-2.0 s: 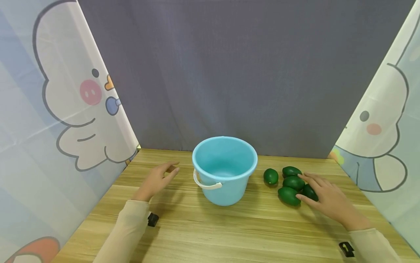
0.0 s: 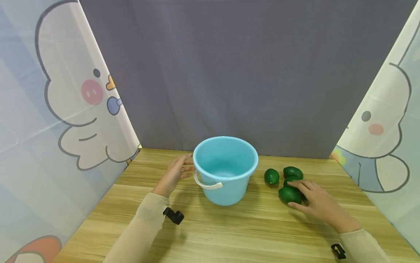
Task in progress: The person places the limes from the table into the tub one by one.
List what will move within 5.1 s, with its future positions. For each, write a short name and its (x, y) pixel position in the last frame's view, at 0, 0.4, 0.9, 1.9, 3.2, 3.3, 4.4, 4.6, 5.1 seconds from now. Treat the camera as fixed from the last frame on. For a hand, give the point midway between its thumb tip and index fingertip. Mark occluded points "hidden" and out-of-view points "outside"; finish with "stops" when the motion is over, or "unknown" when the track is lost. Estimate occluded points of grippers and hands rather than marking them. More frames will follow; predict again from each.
dark green lime: (290, 196) (290, 196) (290, 196) (290, 198) (291, 198) (291, 198) (290, 187) (290, 184) (288, 180)
right hand: (292, 198) (290, 199) (289, 202) (289, 204) (291, 202) (291, 201) (290, 190) (290, 187) (288, 182)

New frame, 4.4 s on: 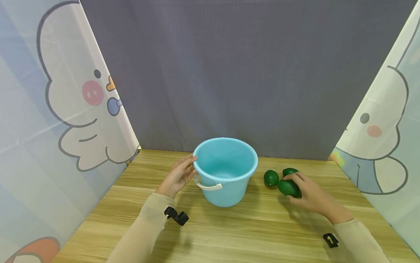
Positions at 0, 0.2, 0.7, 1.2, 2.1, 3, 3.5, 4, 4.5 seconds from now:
dark green lime: (289, 188) (289, 186) (288, 181) (285, 176) (279, 168) (271, 160) (266, 157) (260, 154) (255, 153)
right hand: (289, 191) (289, 189) (287, 183) (285, 178) (279, 169) (271, 161) (267, 159) (261, 156) (255, 155)

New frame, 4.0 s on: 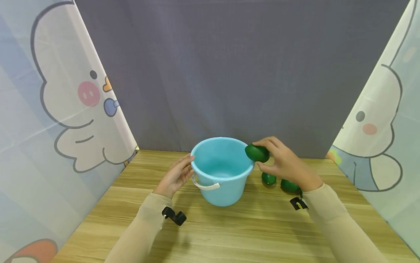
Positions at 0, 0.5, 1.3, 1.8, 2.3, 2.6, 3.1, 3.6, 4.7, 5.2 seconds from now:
dark green lime: (257, 153) (252, 152) (244, 151) (243, 153) (241, 153) (234, 173) hidden hidden hidden hidden
right hand: (258, 156) (252, 154) (244, 153) (242, 155) (241, 156) (242, 155) (250, 157) (258, 160) (281, 172) (288, 177)

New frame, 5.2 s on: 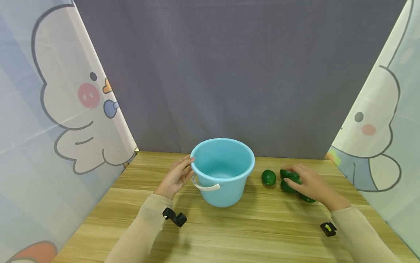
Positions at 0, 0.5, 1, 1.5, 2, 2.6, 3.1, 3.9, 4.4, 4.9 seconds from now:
dark green lime: (308, 198) (308, 198) (308, 198) (308, 198) (308, 198) (309, 194) (310, 193) (312, 192) (313, 191) (312, 187)
right hand: (288, 178) (295, 183) (302, 185) (307, 186) (309, 188) (309, 193) (309, 193) (311, 193) (313, 192) (312, 187)

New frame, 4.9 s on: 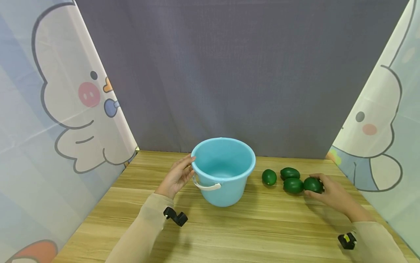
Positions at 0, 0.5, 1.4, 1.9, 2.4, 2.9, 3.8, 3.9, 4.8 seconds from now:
dark green lime: (313, 186) (310, 183) (302, 179) (298, 177) (294, 175) (290, 173) (286, 169) (285, 168) (280, 164)
right hand: (312, 187) (309, 184) (301, 179) (297, 178) (294, 177) (290, 175) (284, 171) (283, 171) (279, 167)

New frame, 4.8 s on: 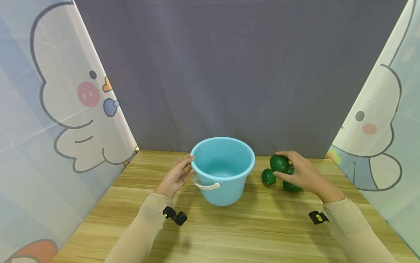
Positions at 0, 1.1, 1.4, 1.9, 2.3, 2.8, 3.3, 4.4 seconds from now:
dark green lime: (280, 164) (272, 158) (270, 156) (265, 153) (262, 151) (257, 151) (250, 151) (234, 173)
right hand: (279, 167) (272, 161) (270, 159) (264, 156) (261, 155) (255, 154) (248, 154) (243, 157)

